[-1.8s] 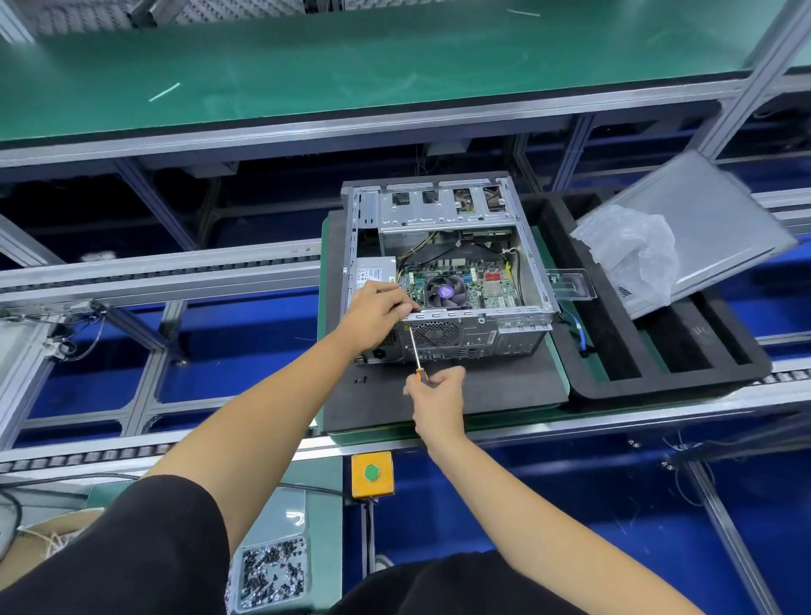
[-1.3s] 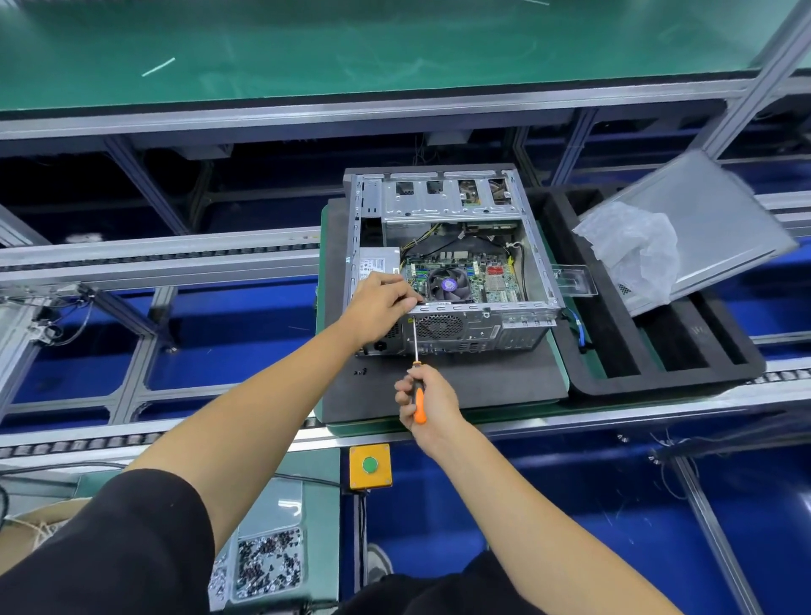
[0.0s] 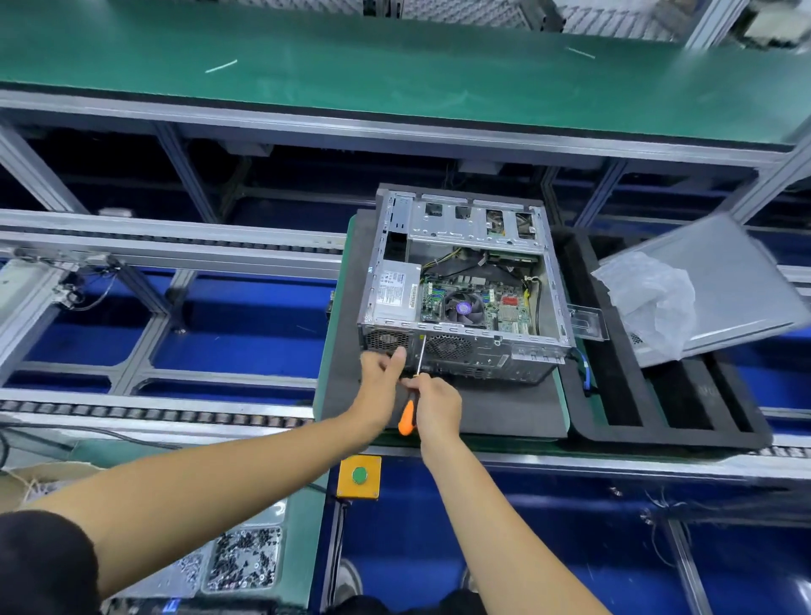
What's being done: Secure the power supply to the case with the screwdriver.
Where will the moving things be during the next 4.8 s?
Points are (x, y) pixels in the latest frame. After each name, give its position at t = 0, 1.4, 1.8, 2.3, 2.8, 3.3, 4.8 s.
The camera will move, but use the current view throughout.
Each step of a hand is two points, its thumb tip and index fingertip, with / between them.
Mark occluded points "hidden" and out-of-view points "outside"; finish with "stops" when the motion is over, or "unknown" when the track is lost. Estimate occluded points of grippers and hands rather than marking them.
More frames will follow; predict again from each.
orange and black screwdriver: (416, 383) (420, 384) (434, 382) (416, 381) stops
left hand: (406, 348)/(395, 370) (419, 374)/(436, 398) (444, 371)/(425, 389) (428, 374)/(413, 395) (419, 371)/(412, 390) (423, 364)/(422, 381) (424, 368)/(416, 380)
right hand: (415, 380)/(408, 389) (443, 328)/(438, 321) (443, 329)/(439, 321) (443, 330)/(442, 326) (445, 330)/(443, 326) (443, 330)/(441, 326) (443, 327)/(432, 318)

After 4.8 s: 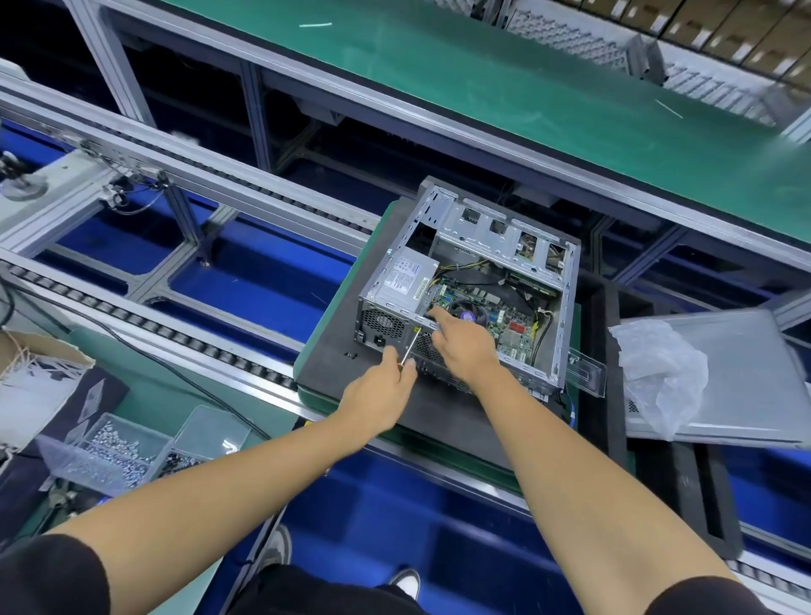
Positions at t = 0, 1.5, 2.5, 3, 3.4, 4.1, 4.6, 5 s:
orange and black screwdriver: (399, 369) (420, 396) (422, 440) (409, 430) (411, 415) (402, 400) stops
left hand: (408, 360)/(397, 369) (397, 380)/(397, 372) (382, 395)/(386, 394) (391, 382)/(394, 387) (407, 363)/(409, 371) (413, 358)/(416, 363) (409, 355)/(415, 363) (408, 352)/(413, 367)
right hand: (441, 329)/(433, 317) (430, 418)/(422, 421) (434, 467)/(430, 472) (422, 458)/(417, 462) (413, 445)/(408, 446) (397, 424)/(390, 430) (392, 415)/(383, 422) (389, 414)/(389, 417)

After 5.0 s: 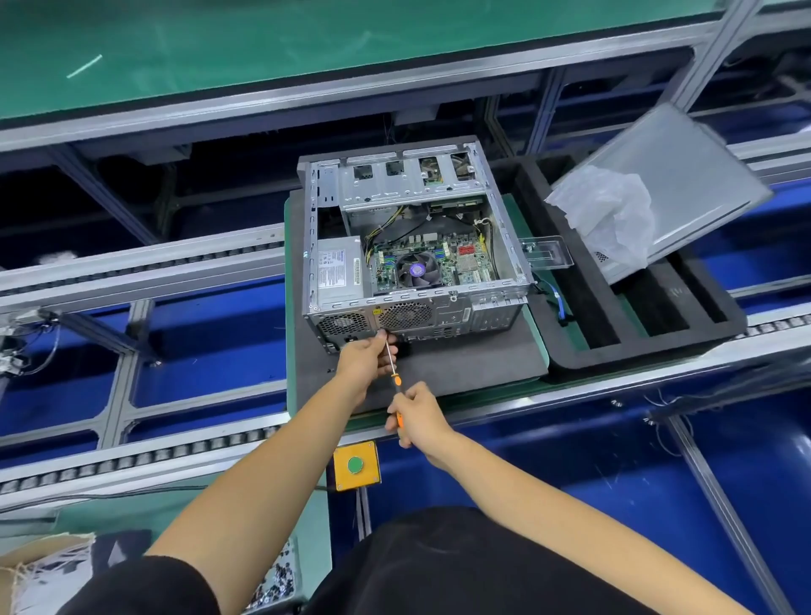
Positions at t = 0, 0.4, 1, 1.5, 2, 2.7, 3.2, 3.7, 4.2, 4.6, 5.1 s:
left hand: (382, 334)/(395, 345) (362, 316)/(362, 314) (392, 309)/(373, 302) stops
right hand: (398, 400)/(400, 403) (400, 400)/(410, 401) (400, 393)/(399, 397) (393, 388)/(394, 396) (390, 391)/(384, 396) (390, 396)/(398, 399) (385, 394)/(384, 393) (381, 393)/(389, 394) (400, 381)/(413, 377) (377, 389)/(382, 393) (383, 388)/(394, 394)

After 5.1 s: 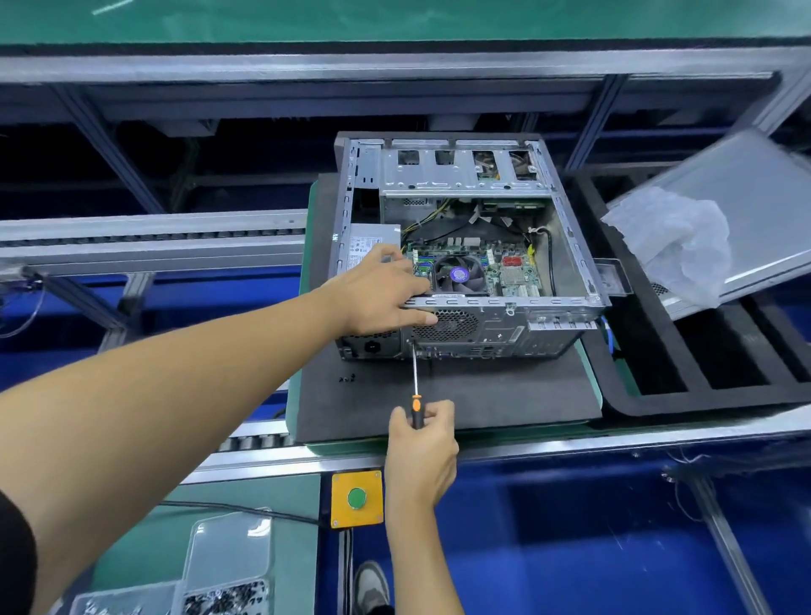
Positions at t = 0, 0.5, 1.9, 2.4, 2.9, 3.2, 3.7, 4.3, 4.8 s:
right hand: (406, 411)/(420, 420) (413, 415)/(417, 416) (417, 409)/(424, 414) (412, 414)/(405, 414) (399, 410)/(406, 414) (404, 410)/(387, 403) (398, 414)/(409, 418) (416, 415)/(426, 417) (406, 412)/(418, 414)

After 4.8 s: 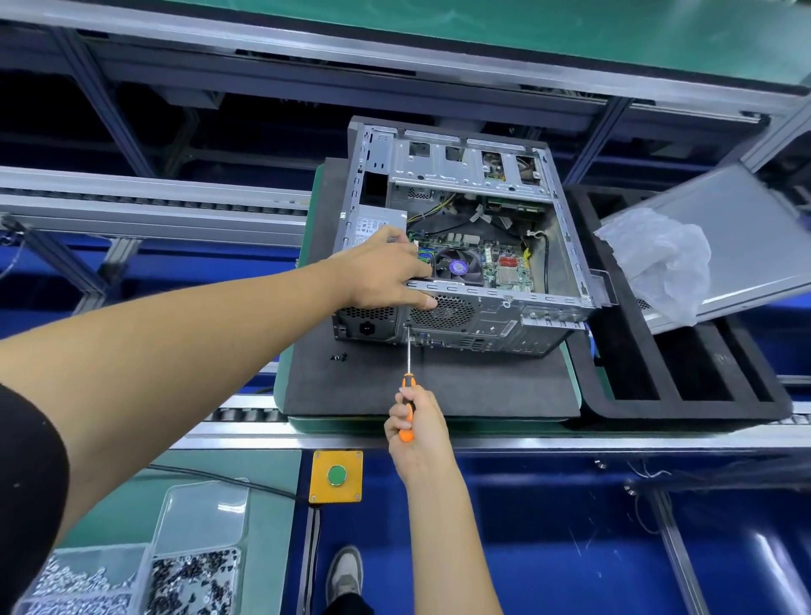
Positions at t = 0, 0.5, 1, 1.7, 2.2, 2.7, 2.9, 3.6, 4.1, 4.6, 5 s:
orange and black screwdriver: (408, 380) (421, 428) (430, 431) (435, 393) (437, 393) (452, 389) (489, 380) (627, 345) (602, 336) stops
left hand: (435, 301)/(406, 292) (419, 264)/(418, 251) (334, 372)/(328, 352) (344, 351)/(338, 349) (350, 351)/(343, 346) (357, 358)/(348, 345) (407, 367)/(403, 362) (589, 352)/(603, 347) (571, 258)/(578, 255) (567, 288)/(573, 284) (578, 286)/(576, 282)
right hand: (395, 394)/(407, 397) (421, 433)/(425, 447) (433, 443)/(441, 457) (439, 398)/(454, 406) (439, 402)/(454, 404) (458, 396)/(469, 400) (498, 387)/(505, 389) (632, 354)/(646, 350) (619, 344)/(611, 339) (609, 345)/(604, 340) (608, 348)/(606, 340)

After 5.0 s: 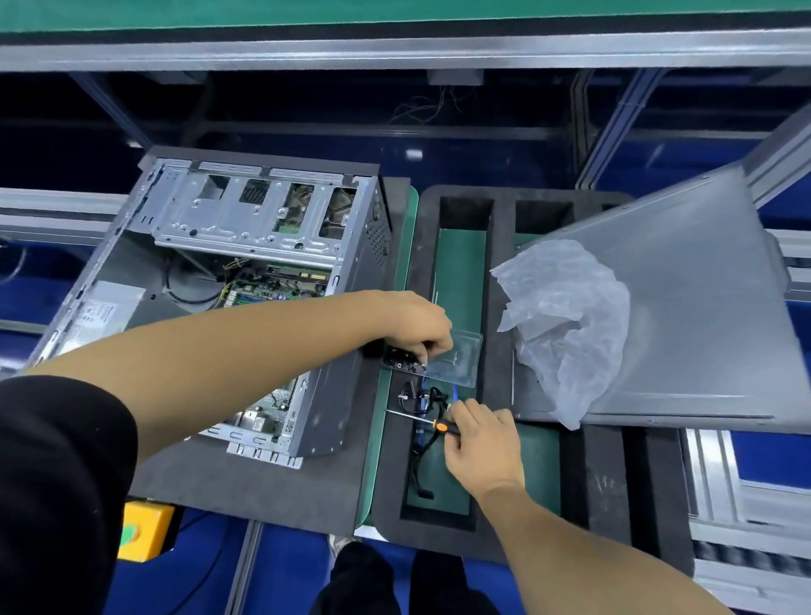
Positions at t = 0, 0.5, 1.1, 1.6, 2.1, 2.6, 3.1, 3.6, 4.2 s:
orange and black screwdriver: (441, 427) (440, 426) (462, 417) (464, 393) stops
left hand: (423, 358)/(422, 352) (410, 353)/(417, 347) (410, 359)/(418, 353) (403, 351)/(411, 348) (407, 339)/(418, 337) (412, 294)/(422, 301) (425, 331)/(428, 323) (434, 333)/(432, 325) (420, 338)/(419, 327)
right hand: (452, 440)/(452, 430) (455, 439)/(453, 430) (473, 437)/(465, 402) (471, 410)/(468, 369) (471, 413)/(467, 372) stops

